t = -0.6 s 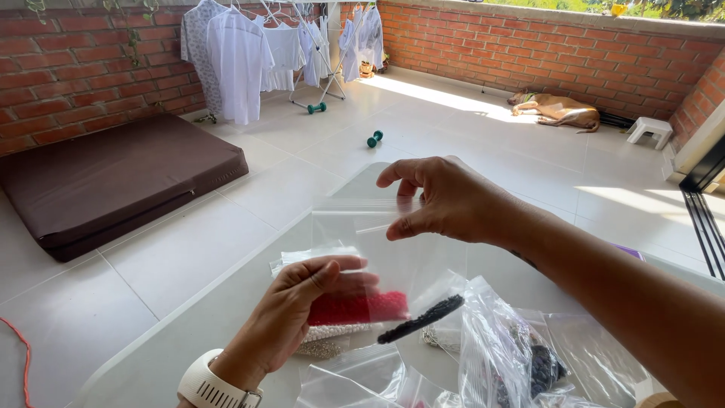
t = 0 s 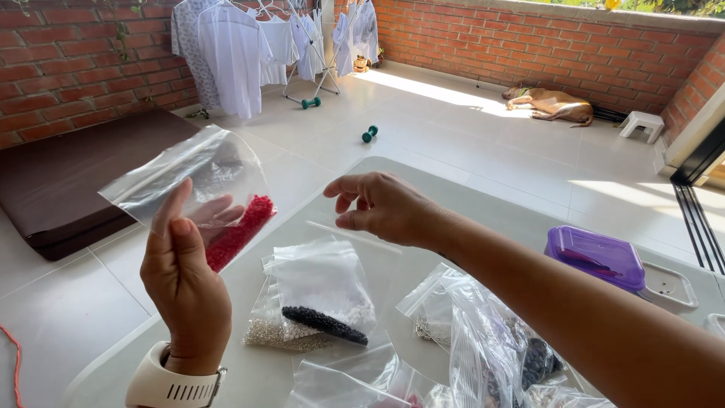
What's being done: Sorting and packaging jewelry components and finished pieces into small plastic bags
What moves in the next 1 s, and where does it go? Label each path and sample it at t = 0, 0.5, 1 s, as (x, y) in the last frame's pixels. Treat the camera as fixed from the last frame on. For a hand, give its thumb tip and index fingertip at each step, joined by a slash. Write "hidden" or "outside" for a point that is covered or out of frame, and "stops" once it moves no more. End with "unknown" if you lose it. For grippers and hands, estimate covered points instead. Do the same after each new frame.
clear bag of red beads: (204, 193) (234, 210) (240, 213)
clear bag of multicolored beads: (436, 312) (455, 324) (423, 256)
left hand: (177, 222)/(183, 184) (208, 223)/(195, 185) (208, 222)/(202, 192)
right hand: (343, 222)/(330, 201) (451, 311)/(455, 314) (431, 232)/(454, 225)

